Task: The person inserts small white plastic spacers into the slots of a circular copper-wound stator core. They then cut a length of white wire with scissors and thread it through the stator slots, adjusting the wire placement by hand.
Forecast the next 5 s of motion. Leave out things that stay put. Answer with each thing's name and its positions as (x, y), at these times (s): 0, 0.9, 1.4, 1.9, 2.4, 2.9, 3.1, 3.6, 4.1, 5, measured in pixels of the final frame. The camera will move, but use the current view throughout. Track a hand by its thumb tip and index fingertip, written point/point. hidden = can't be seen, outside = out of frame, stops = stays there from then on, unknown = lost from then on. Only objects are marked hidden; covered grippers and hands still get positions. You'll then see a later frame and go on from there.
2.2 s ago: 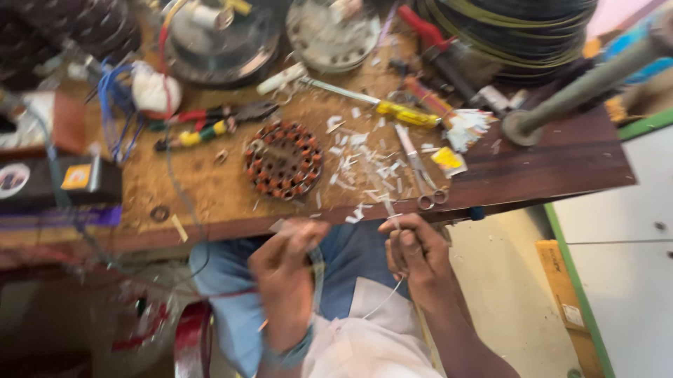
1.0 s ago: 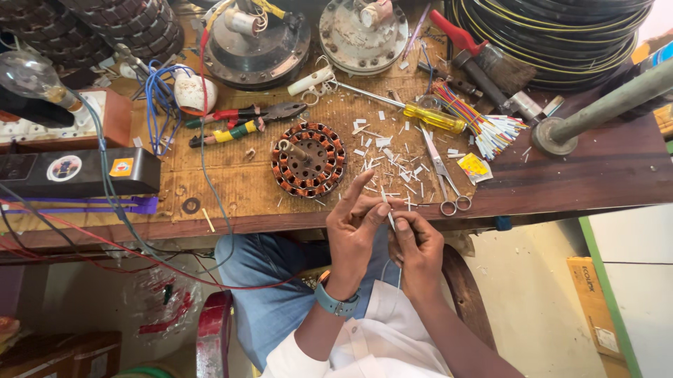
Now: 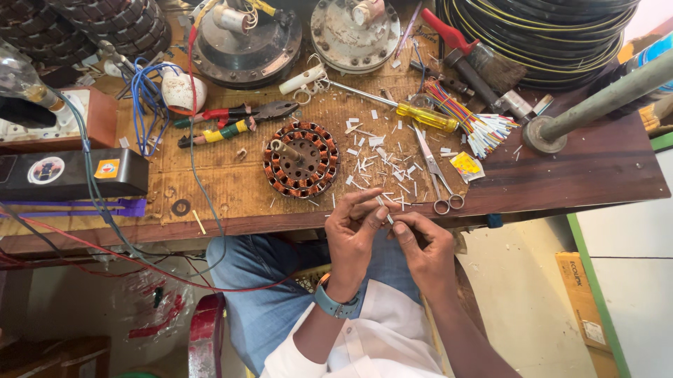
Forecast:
long thin white wire sleeve: (388, 216) (523, 184) (504, 117) (442, 40) (549, 56) (553, 167) (563, 161) (520, 159) (536, 175) (530, 198)
steel scissors: (434, 169) (434, 169) (435, 171) (458, 213) (449, 259) (435, 255) (437, 260) (440, 274) (428, 273) (425, 269)
left hand: (384, 209)/(379, 190) (399, 245)/(405, 230) (360, 219)/(368, 211) (394, 213)/(403, 207) (405, 224)/(411, 220) (406, 232)/(408, 228) (407, 231)/(404, 218) (404, 254)/(419, 246) (397, 263)/(412, 246) (400, 258)/(411, 248)
right hand: (395, 225)/(390, 222) (420, 240)/(422, 230) (446, 208)/(460, 193) (464, 248)/(478, 205) (448, 311)/(436, 266) (446, 306)/(425, 260) (454, 318)/(425, 266) (487, 339)/(440, 306) (475, 337)/(423, 299) (466, 331)/(411, 273)

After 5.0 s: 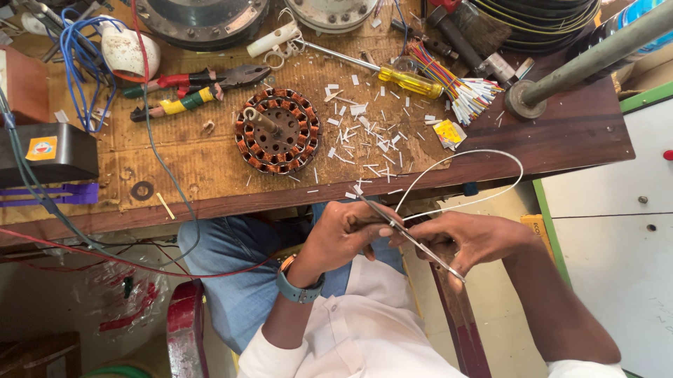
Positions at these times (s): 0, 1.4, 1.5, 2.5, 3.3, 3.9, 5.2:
long thin white wire sleeve: (517, 163) (507, 188) (510, 188) (503, 210) (404, 228) (384, 225) hidden
steel scissors: (413, 239) (437, 173) (440, 176) (467, 163) (471, 155) (455, 165) (403, 216)
left hand: (388, 230)/(399, 219) (385, 195)/(400, 189) (386, 197)/(398, 191) (395, 196)/(399, 179) (394, 191)/(394, 171) (381, 178)/(384, 166) (377, 188)/(387, 167)
right hand: (456, 296)/(398, 244) (402, 209)/(411, 193) (403, 213)/(412, 194) (403, 197)/(422, 172) (401, 195)/(415, 169) (386, 193)/(400, 172) (423, 185)/(408, 162)

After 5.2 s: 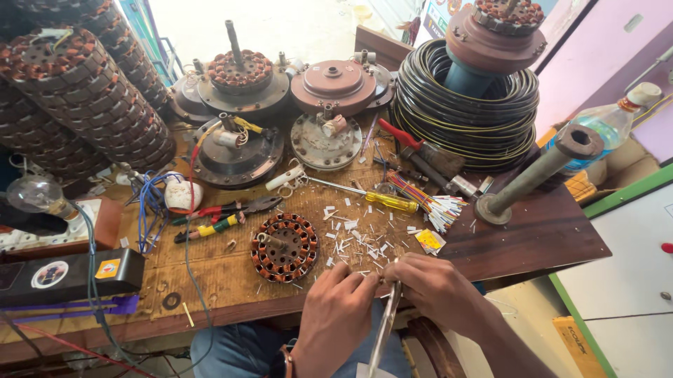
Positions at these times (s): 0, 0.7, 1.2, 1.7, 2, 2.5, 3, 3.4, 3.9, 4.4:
long thin white wire sleeve: hidden (469, 143) (456, 149) (436, 145) (381, 172) stops
steel scissors: (385, 325) (421, 285) (389, 271) (392, 276) (390, 262) (405, 235) stops
small white sleeve pieces: hidden hidden hidden hidden (364, 267) (260, 283) (258, 292) (271, 281) (281, 267) (287, 266)
left hand: (367, 298)/(373, 279) (333, 234)/(339, 234) (366, 257)/(373, 258) (356, 253)/(364, 259) (356, 272)/(364, 279) (256, 286)/(258, 280) (257, 296)/(262, 290) (276, 286)/(285, 284) (286, 269)/(287, 265) (289, 266)/(293, 264)
right hand: (407, 294)/(388, 275) (431, 344)/(398, 301) (412, 338)/(382, 296) (424, 329)/(409, 304) (423, 312)/(405, 280) (440, 252)/(429, 236) (340, 274)/(325, 267) (317, 260)/(315, 254) (314, 270)/(313, 263) (311, 272)/(311, 265)

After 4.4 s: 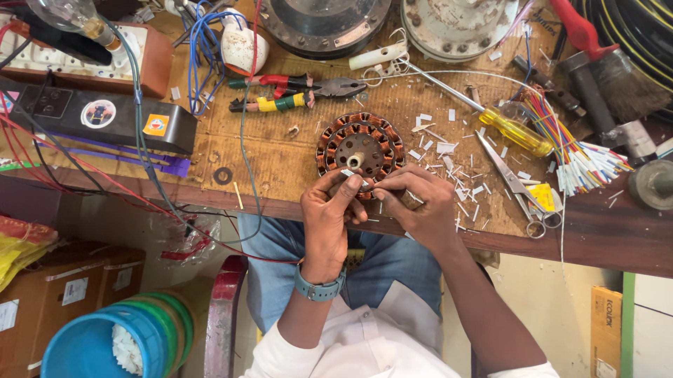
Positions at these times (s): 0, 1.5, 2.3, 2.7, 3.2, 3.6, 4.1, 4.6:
left hand: (356, 177)/(359, 174) (360, 180)/(360, 180) (369, 185)/(371, 183) (368, 183)/(368, 182) (367, 182)/(365, 180) stops

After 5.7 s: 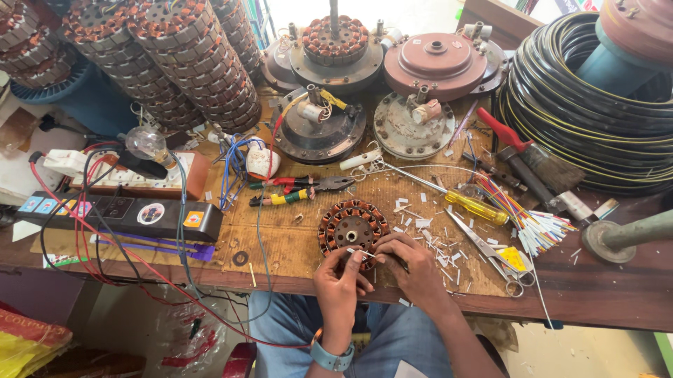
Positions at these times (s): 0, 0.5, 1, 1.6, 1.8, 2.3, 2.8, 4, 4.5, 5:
small white sleeve pieces: (352, 251) (358, 254) (359, 252) (361, 249) (353, 250) (348, 262) (332, 257) (342, 248) stops
left hand: (359, 254)/(361, 252) (363, 257)/(365, 255) (366, 263)/(366, 257) (366, 253)/(367, 247) (360, 252)/(363, 247) (356, 265)/(357, 260) (338, 259)/(343, 257) (345, 248)/(345, 239) (345, 248)/(345, 238) (347, 252)/(346, 252)
right hand: (380, 259)/(380, 250) (375, 266)/(377, 250) (387, 263)/(385, 254) (391, 249)/(391, 243) (386, 255)/(386, 248) (376, 247)/(366, 235) (391, 246)/(391, 244) (374, 263)/(374, 256) stops

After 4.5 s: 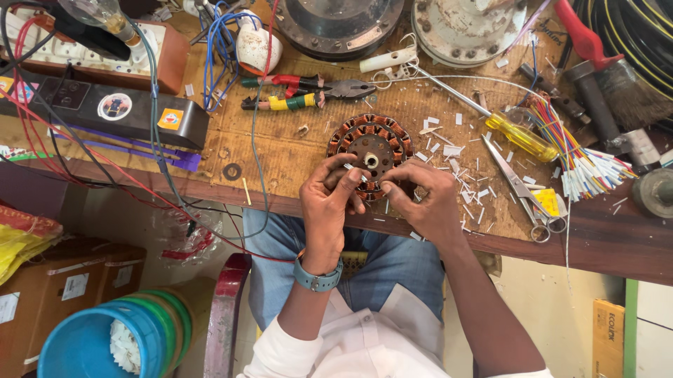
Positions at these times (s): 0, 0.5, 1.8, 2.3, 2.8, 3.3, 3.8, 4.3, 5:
small white sleeve pieces: (351, 168) (350, 173) (357, 175) (357, 175) (360, 175) (361, 176) (371, 179) (368, 177) (378, 177)
left hand: (356, 168)/(355, 156) (357, 173)/(355, 173) (363, 175)/(362, 177) (363, 176)/(362, 176) (367, 177)/(367, 178) (368, 177)/(366, 176) (379, 180)/(376, 178) (369, 178)/(370, 174) (380, 183)/(381, 174)
right hand: (387, 186)/(386, 178) (386, 184)/(388, 176) (387, 186)/(390, 180) (388, 184)/(390, 176) (385, 184)/(389, 178) (389, 184)/(391, 175) (390, 187)/(392, 178) (393, 184)/(398, 176) (399, 179)/(398, 170)

